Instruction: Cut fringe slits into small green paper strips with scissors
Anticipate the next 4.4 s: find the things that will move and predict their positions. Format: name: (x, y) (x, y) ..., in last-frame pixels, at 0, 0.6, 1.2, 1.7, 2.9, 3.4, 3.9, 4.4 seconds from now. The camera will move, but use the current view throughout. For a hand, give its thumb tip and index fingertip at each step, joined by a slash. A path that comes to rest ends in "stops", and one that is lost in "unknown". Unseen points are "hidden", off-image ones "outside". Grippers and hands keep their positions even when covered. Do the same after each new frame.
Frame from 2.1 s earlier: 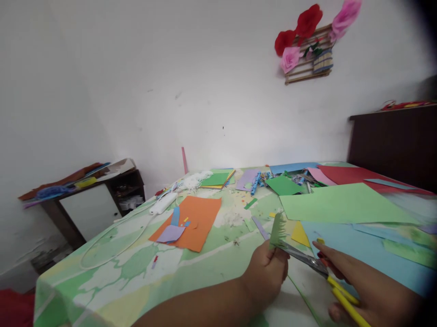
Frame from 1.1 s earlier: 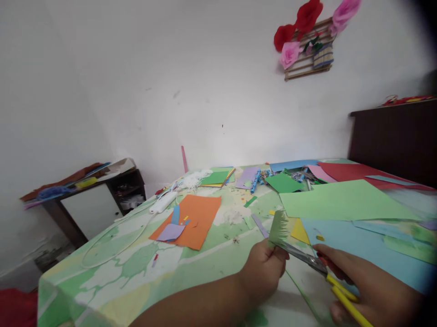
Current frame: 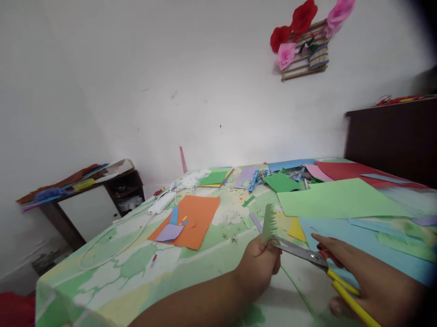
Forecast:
yellow-handled scissors: (327, 269) (327, 272) (326, 273) (325, 272) (325, 265) (326, 270) (321, 274) (321, 277)
small fringed green paper strip: (269, 224) (275, 231) (279, 233) (279, 230) (278, 227) (273, 224) (280, 231) (279, 230)
left hand: (281, 237)/(275, 254) (289, 240)/(281, 257) (290, 246)/(280, 259) (291, 244)/(282, 258) (281, 244)/(279, 254) (276, 236)/(272, 252) (279, 240)/(275, 257) (283, 247)/(277, 261)
right hand: (335, 291)/(316, 240) (333, 294)/(312, 243) (328, 294)/(309, 245) (326, 288)/(308, 248) (328, 277)/(313, 241) (334, 289)/(315, 244) (328, 298)/(307, 248) (327, 304)/(305, 252)

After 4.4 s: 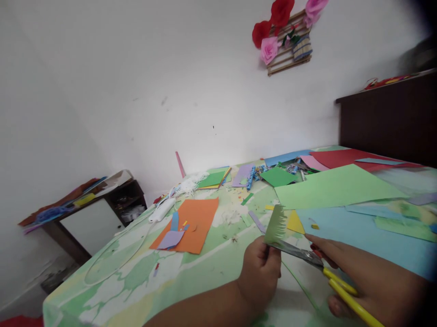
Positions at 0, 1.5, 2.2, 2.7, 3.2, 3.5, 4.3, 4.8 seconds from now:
left hand: (280, 242)/(276, 257) (273, 237)/(274, 254) (279, 239)/(280, 257) (281, 239)/(279, 260) (280, 239)/(280, 259) (277, 239)/(279, 256) stops
right hand: (329, 294)/(305, 245) (331, 286)/(307, 239) (336, 296)/(304, 242) (334, 298)/(301, 245) (344, 293)/(303, 246) (325, 284)/(302, 239) (341, 295)/(307, 242) (340, 290)/(306, 244)

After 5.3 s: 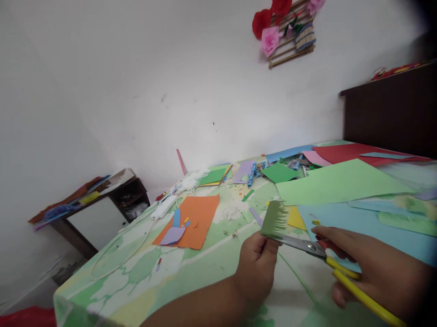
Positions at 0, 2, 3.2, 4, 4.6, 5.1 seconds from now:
left hand: (275, 233)/(276, 253) (278, 235)/(275, 257) (273, 233)/(273, 248) (279, 237)/(274, 260) (283, 237)/(271, 263) (278, 238)/(269, 253)
right hand: (329, 277)/(306, 236) (334, 283)/(310, 235) (335, 283)/(310, 233) (330, 289)/(305, 241) (332, 284)/(309, 238) (328, 284)/(309, 234)

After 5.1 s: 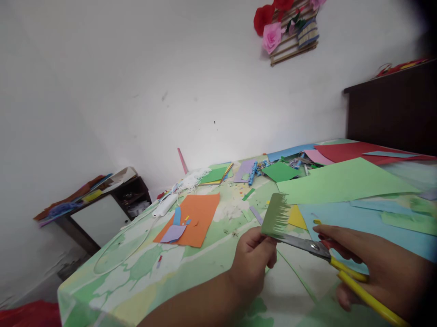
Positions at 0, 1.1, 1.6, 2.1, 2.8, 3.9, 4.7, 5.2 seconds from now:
yellow-handled scissors: (330, 259) hidden hidden (333, 237) (314, 269) (319, 250) (323, 242) (322, 246)
small fringed green paper strip: (275, 216) (277, 224) (268, 218) (274, 225) hidden (301, 260) (301, 257) (275, 247)
left hand: (278, 237)/(269, 251) (273, 238)/(269, 241) (264, 233)/(257, 236) (271, 240)/(265, 239) (312, 260)/(304, 267) (300, 253)/(288, 240) (307, 249)/(290, 248) (284, 228)/(277, 224)

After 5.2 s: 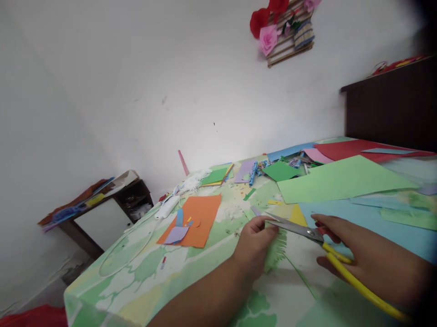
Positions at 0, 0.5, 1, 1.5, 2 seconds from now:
yellow-handled scissors: (323, 243) (325, 246) (326, 250) (327, 251) (329, 251)
small fringed green paper strip: (277, 245) (272, 249) stops
left hand: (285, 226)/(278, 223) (282, 226)/(276, 226) (277, 233)/(275, 230) stops
right hand: (314, 250)/(310, 217) (319, 253)/(312, 221) (319, 256)/(311, 222) (319, 259)/(309, 226) (320, 262)/(312, 232)

